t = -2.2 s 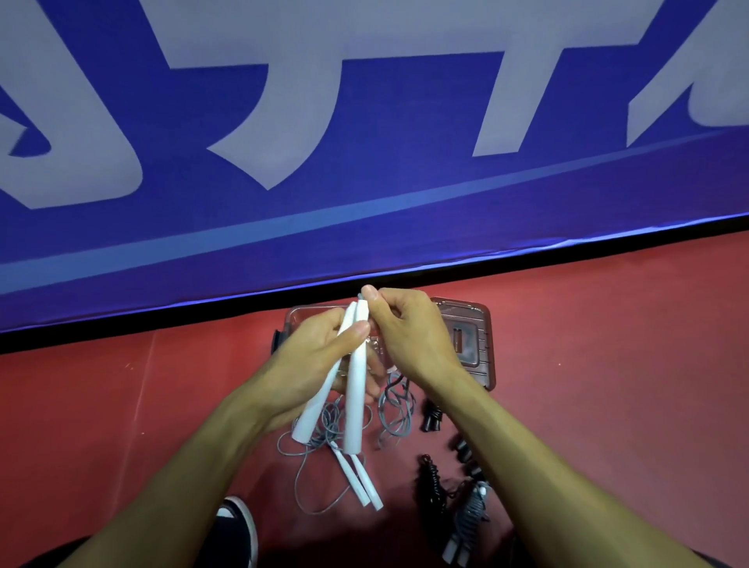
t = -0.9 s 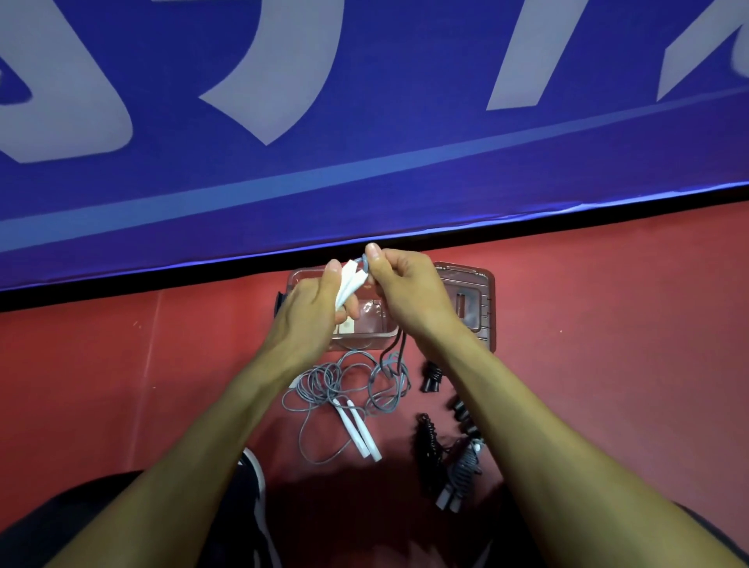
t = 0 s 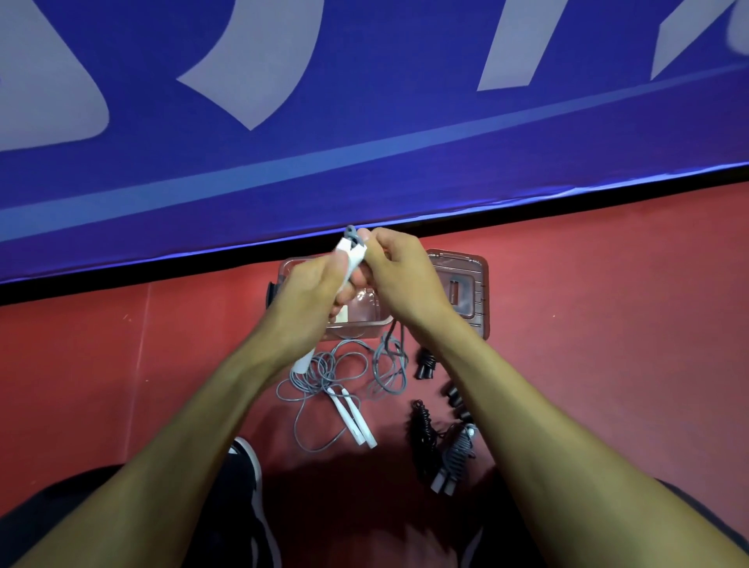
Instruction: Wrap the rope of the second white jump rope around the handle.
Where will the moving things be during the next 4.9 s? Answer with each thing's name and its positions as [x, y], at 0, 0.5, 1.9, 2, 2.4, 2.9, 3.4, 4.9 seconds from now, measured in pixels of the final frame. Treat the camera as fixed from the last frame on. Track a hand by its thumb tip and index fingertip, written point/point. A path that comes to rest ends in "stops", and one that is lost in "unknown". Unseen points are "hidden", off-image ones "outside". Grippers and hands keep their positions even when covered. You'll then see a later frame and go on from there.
white-handled jump rope with gray cord: [345, 267] [343, 265] [334, 284] [336, 278] [340, 271] [339, 293] [337, 268] [336, 267]
left hand: [347, 249]/[360, 289] [344, 278]/[358, 291] [350, 301]/[360, 299] [351, 288]/[358, 287] [359, 274]/[354, 287] [367, 307]/[352, 310] [341, 272]/[339, 264] [354, 280]/[337, 273]
right hand: [360, 230]/[365, 271] [316, 256]/[352, 279] [348, 240]/[358, 278] [342, 241]/[359, 286] [357, 238]/[370, 283] [341, 255]/[356, 296] [332, 233]/[374, 283] [343, 237]/[375, 295]

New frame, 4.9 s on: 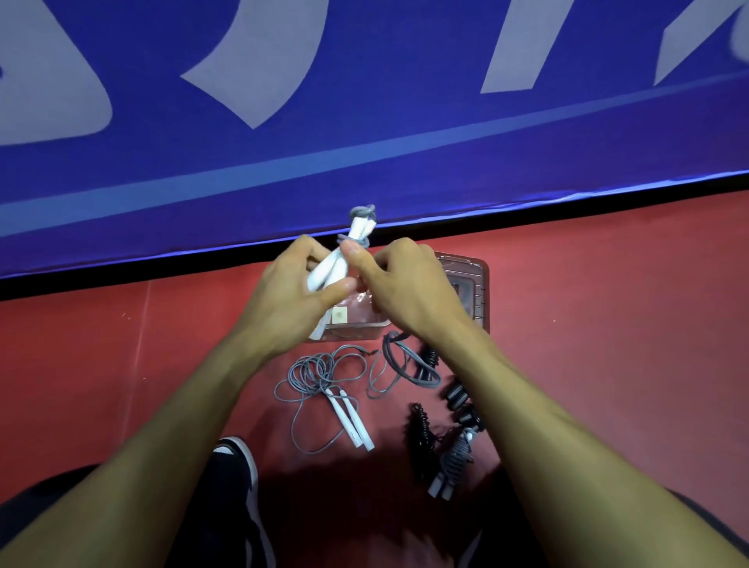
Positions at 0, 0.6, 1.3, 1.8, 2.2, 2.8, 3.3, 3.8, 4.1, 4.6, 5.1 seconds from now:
white-handled jump rope with gray cord: [336, 265] [349, 252] [335, 262] [339, 251] [328, 263] [339, 262] [326, 260] [343, 256] [338, 267] [340, 265] [362, 243]
left hand: [354, 278]/[337, 271] [357, 255]/[356, 286] [350, 278]/[327, 274] [351, 253]/[354, 260] [350, 272]/[342, 263] [354, 257]/[342, 272] [355, 263]/[337, 267] [341, 252]/[352, 266] [362, 282]/[340, 257] [359, 277]/[352, 296] [352, 251]/[373, 261]
right hand: [343, 234]/[375, 294] [347, 240]/[371, 293] [328, 244]/[365, 298] [345, 231]/[377, 280] [354, 236]/[356, 285] [375, 253]/[365, 278] [336, 241]/[362, 292] [347, 236]/[381, 291] [337, 237]/[373, 293] [347, 236]/[371, 300] [342, 228]/[373, 289]

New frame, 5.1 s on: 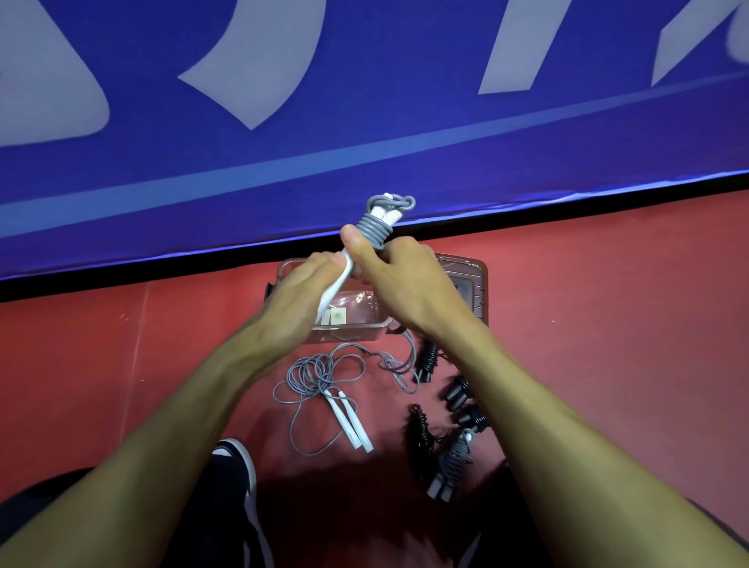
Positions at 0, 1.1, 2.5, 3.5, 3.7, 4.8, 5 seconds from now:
white-handled jump rope with gray cord: [359, 244] [361, 240] [348, 242] [349, 236] [338, 246] [336, 238] [344, 245]
left hand: [349, 251]/[371, 262] [342, 259]/[361, 261] [359, 274]/[349, 250] [352, 254]/[358, 265] [359, 272]/[327, 260] [363, 274]/[316, 259] [362, 283]/[319, 260]
right hand: [339, 229]/[371, 289] [333, 237]/[377, 286] [347, 236]/[375, 288] [344, 233]/[358, 292] [344, 237]/[353, 305] [347, 227]/[361, 294] [335, 247]/[369, 303]

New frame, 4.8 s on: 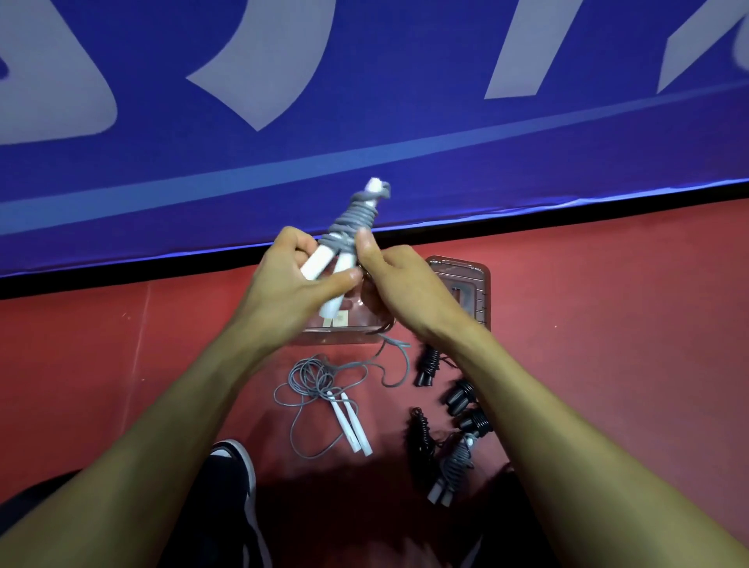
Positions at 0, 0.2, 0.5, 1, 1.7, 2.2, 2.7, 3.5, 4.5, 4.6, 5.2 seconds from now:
white-handled jump rope with gray cord: [344, 240] [352, 248] [355, 240] [362, 241] [358, 234] [363, 240] [346, 237] [354, 226] [356, 242] [351, 237] [373, 234]
left hand: [370, 277]/[323, 261] [369, 286]/[326, 262] [329, 239]/[364, 266] [369, 274]/[345, 262] [340, 259]/[334, 268] [376, 287]/[342, 249] [354, 282]/[350, 269] [353, 257]/[362, 244] [360, 276]/[355, 269] [358, 271]/[349, 263] [359, 275]/[368, 251]
right hand: [355, 229]/[368, 297] [342, 249]/[375, 306] [352, 240]/[380, 290] [349, 243]/[363, 305] [340, 239]/[374, 303] [340, 252]/[381, 297] [338, 251]/[370, 311] [349, 237]/[359, 300] [336, 259]/[366, 316] [334, 258]/[371, 309] [355, 249]/[375, 300]

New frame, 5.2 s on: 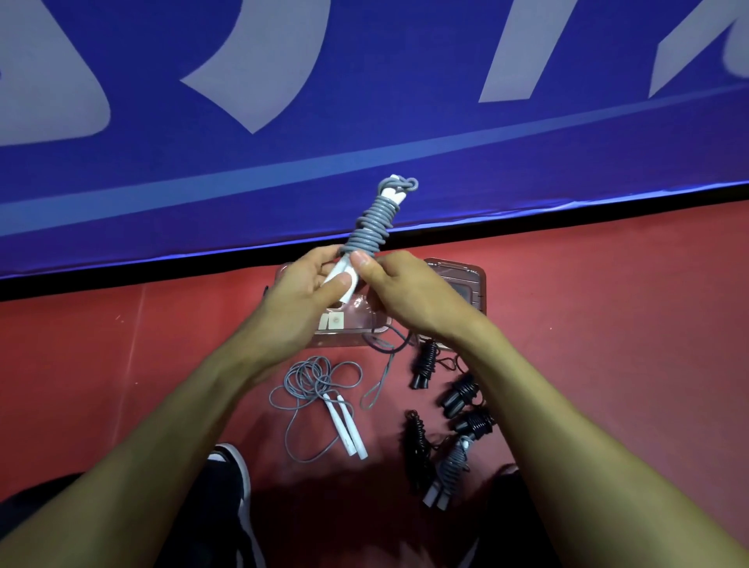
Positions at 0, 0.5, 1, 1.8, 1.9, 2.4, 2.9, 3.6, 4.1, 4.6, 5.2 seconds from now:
white-handled jump rope with gray cord: [366, 237] [345, 238] [350, 247] [345, 228] [346, 230] [337, 247] [331, 233] [303, 238] [331, 240] [331, 244] [309, 243]
left hand: [353, 277]/[362, 253] [365, 290]/[332, 263] [350, 302]/[351, 272] [359, 278]/[348, 251] [362, 277]/[356, 258] [363, 298]/[328, 265] [315, 240]/[334, 255] [363, 279]/[309, 245] [333, 248]/[338, 242] [362, 276]/[335, 252] [363, 280]/[324, 256]
right hand: [349, 251]/[369, 302] [332, 251]/[382, 307] [328, 274]/[375, 313] [346, 235]/[355, 304] [348, 233]/[358, 305] [351, 294]/[363, 315] [338, 263]/[349, 316] [346, 291]/[357, 323] [354, 286]/[352, 314] [360, 278]/[347, 307] [360, 266]/[372, 308]

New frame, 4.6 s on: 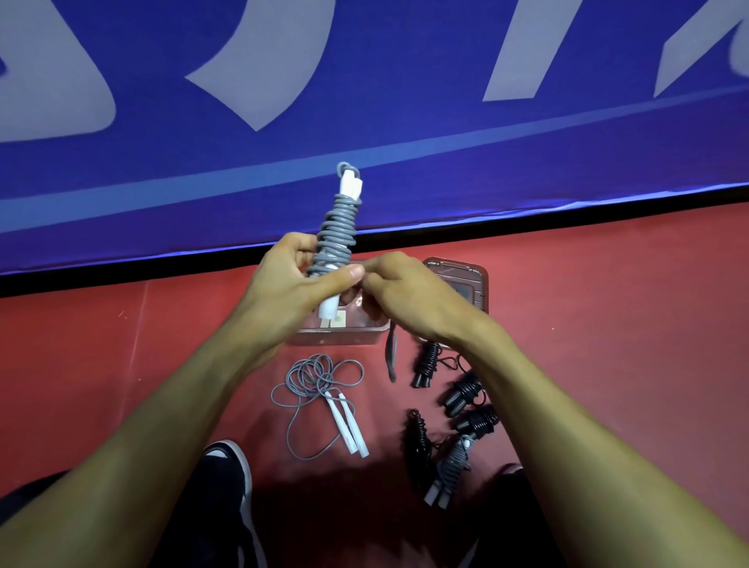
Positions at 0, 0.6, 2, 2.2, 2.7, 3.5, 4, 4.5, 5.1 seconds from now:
white-handled jump rope with gray cord: [335, 241] [312, 240] [330, 251] [333, 255] [337, 258] [330, 258] [348, 254] [328, 248] [320, 250]
left hand: [365, 274]/[338, 249] [366, 277]/[328, 253] [368, 289]/[330, 252] [376, 297]/[351, 267] [367, 267]/[358, 271] [362, 268]/[351, 267] [369, 285]/[359, 260] [354, 266]/[341, 257] [363, 274]/[343, 262]
right hand: [363, 275]/[350, 304] [363, 264]/[375, 306] [358, 276]/[362, 298] [374, 276]/[379, 304] [375, 285]/[375, 292] [369, 292]/[362, 303] [368, 269]/[380, 250] [360, 273]/[361, 296] [378, 287]/[367, 302]

